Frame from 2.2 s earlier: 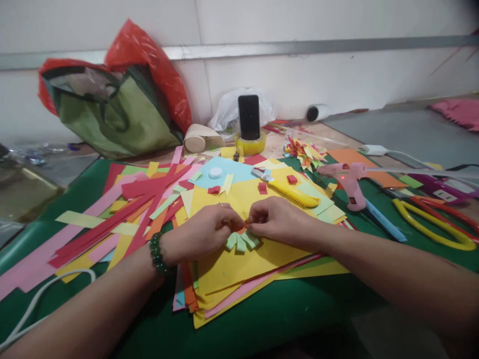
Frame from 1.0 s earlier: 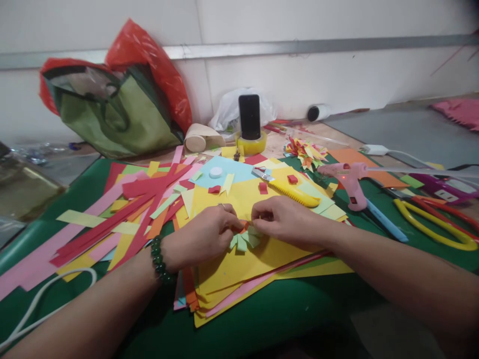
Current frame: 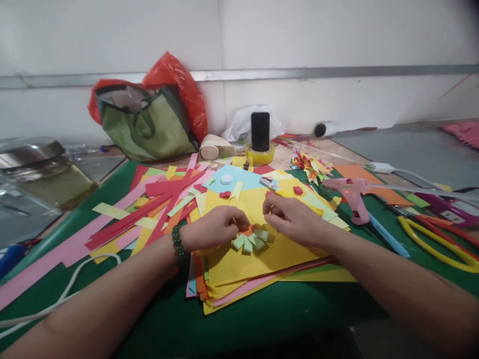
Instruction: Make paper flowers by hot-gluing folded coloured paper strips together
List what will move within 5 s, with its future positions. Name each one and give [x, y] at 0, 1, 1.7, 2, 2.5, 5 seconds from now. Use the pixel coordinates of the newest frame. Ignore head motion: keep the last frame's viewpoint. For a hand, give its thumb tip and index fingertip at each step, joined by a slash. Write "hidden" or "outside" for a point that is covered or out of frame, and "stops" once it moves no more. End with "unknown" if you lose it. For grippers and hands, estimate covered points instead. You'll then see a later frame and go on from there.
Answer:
green paper flower with orange centre: [250, 237] [246, 225] [249, 226] [250, 228] [247, 224] [241, 236]
pink hot glue gun: [351, 193] [351, 193] [351, 193] [351, 193] [351, 193] [272, 225]
left hand: [231, 231]/[249, 231] [251, 222]/[243, 223] [253, 223]/[243, 224] [253, 227]/[243, 228] [246, 195]/[241, 215] [224, 231]/[242, 239]
right hand: [269, 217]/[269, 219] [257, 215]/[261, 211] [255, 224]/[258, 209] [260, 227]/[257, 212] [258, 222]/[258, 208] [265, 240]/[260, 237]

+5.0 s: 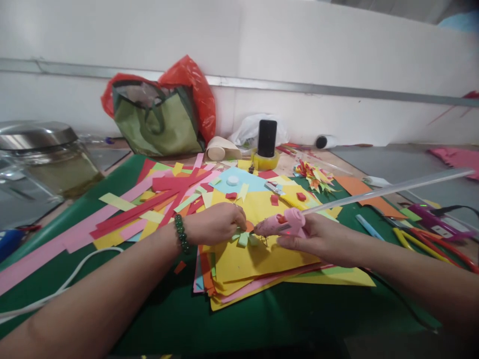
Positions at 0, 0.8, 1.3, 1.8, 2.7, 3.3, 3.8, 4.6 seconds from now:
pink hot glue gun: [283, 224] [285, 219] [285, 216] [312, 209] [348, 200] stops
folded light green paper petal: hidden hidden hidden hidden hidden [218, 170] [251, 208] [296, 159]
left hand: [231, 229]/[248, 239] [232, 228]/[247, 238] [231, 227]/[248, 238] [234, 226]/[245, 236] [205, 176]/[204, 176] [220, 177]/[220, 180] [251, 208]/[249, 216] [217, 187]/[217, 195]
right hand: [275, 239]/[268, 236] [276, 234]/[262, 228] [277, 230]/[263, 222] unknown

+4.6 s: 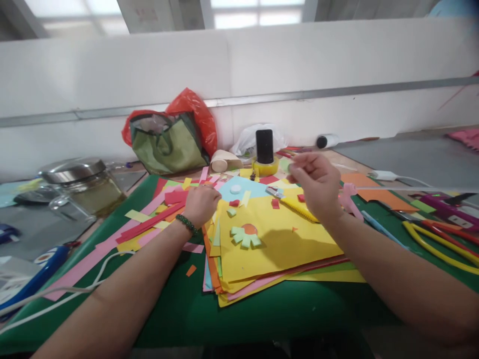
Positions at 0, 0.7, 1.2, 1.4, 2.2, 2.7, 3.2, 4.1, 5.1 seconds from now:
green paper flower with orange centre: [245, 235] [248, 239] [251, 240] [254, 240] [253, 240] [249, 231] [251, 224] stops
folded light green paper petal: [284, 166] [270, 184] [259, 196] [259, 198] [257, 204] [260, 218] [260, 215] [261, 219] hidden
left hand: [220, 197]/[221, 204] [255, 231]/[245, 229] [254, 229]/[244, 227] [251, 232]/[245, 233] [242, 236]/[244, 238] [248, 225]/[247, 223] [248, 222]/[241, 218] [249, 223]/[243, 217] [252, 221]/[245, 216]
right hand: [290, 166]/[294, 162] [273, 181]/[275, 176] [264, 198]/[262, 191] [262, 199]/[261, 192] [262, 203]/[259, 195] [262, 214]/[256, 204] [265, 209]/[259, 201] [263, 213]/[257, 204] [259, 216]/[253, 203]

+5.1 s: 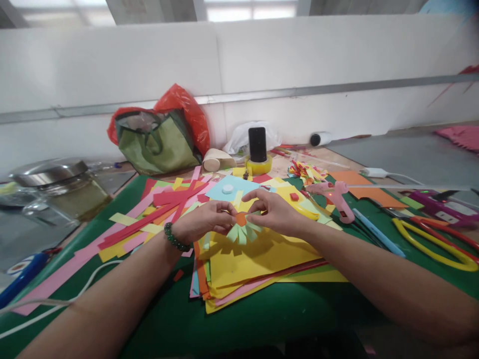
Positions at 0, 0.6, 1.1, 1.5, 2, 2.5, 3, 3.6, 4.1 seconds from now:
left hand: [241, 223]/[235, 218] [244, 222]/[235, 223] [241, 220]/[235, 220] [241, 222]/[236, 220] [241, 224]/[238, 224] [241, 227]/[239, 226] [241, 227]/[239, 227] [240, 219]/[235, 224] [240, 219]/[236, 221]
right hand: [249, 218]/[243, 204] [245, 215]/[241, 203] [247, 217]/[246, 201] [248, 216]/[245, 201] [247, 225]/[239, 207] [243, 225]/[238, 207] [242, 228]/[237, 209] [242, 224]/[238, 205] [243, 219]/[240, 204]

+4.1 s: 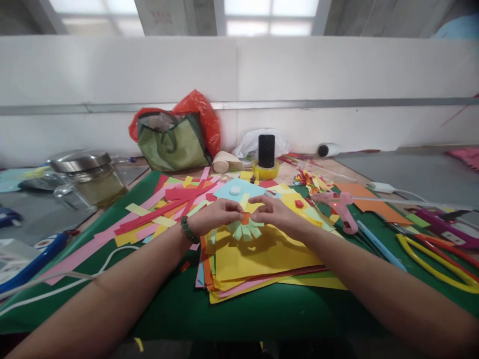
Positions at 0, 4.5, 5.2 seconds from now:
pink hot glue gun: [339, 206] [343, 196] [338, 206]
left hand: [248, 218]/[243, 220] [243, 223]/[236, 226] [238, 228]/[239, 227]
right hand: [250, 218]/[247, 204] [326, 200]/[347, 222] [292, 226]/[300, 235]

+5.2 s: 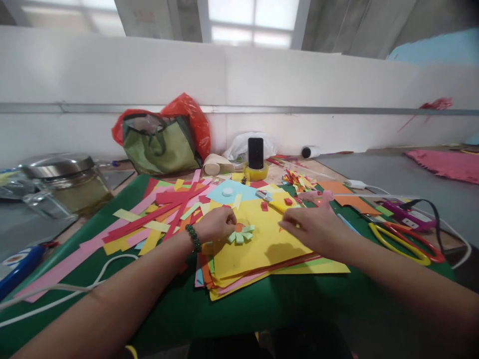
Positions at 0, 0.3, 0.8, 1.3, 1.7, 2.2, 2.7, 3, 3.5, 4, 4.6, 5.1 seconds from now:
green paper flower with orange centre: [240, 233] [242, 235] [236, 221] [194, 174] [202, 178] [204, 180] [224, 199] [230, 206] [241, 218] [247, 225] stops
folded light green paper petal: hidden hidden hidden [222, 212] [225, 210] [238, 217] [256, 226] [262, 210] [265, 202] [258, 215] [255, 218] hidden
left hand: [233, 227]/[233, 227] [232, 228]/[233, 226] [236, 219]/[233, 221] [192, 174]/[192, 171] [200, 178]/[194, 179] [202, 179]/[198, 179] [222, 195]/[220, 196] [230, 204]/[227, 206] [242, 213]/[239, 215] [249, 222]/[245, 224] stops
right hand: [284, 221]/[291, 229] [252, 222]/[252, 223] [248, 213]/[251, 207] [237, 211]/[228, 208] [227, 212]/[224, 209] [220, 214]/[217, 215] [258, 224]/[243, 225] [258, 207]/[255, 209] [260, 200]/[263, 197] [252, 210]/[259, 208] [249, 210]/[255, 211] [249, 210]/[252, 212]

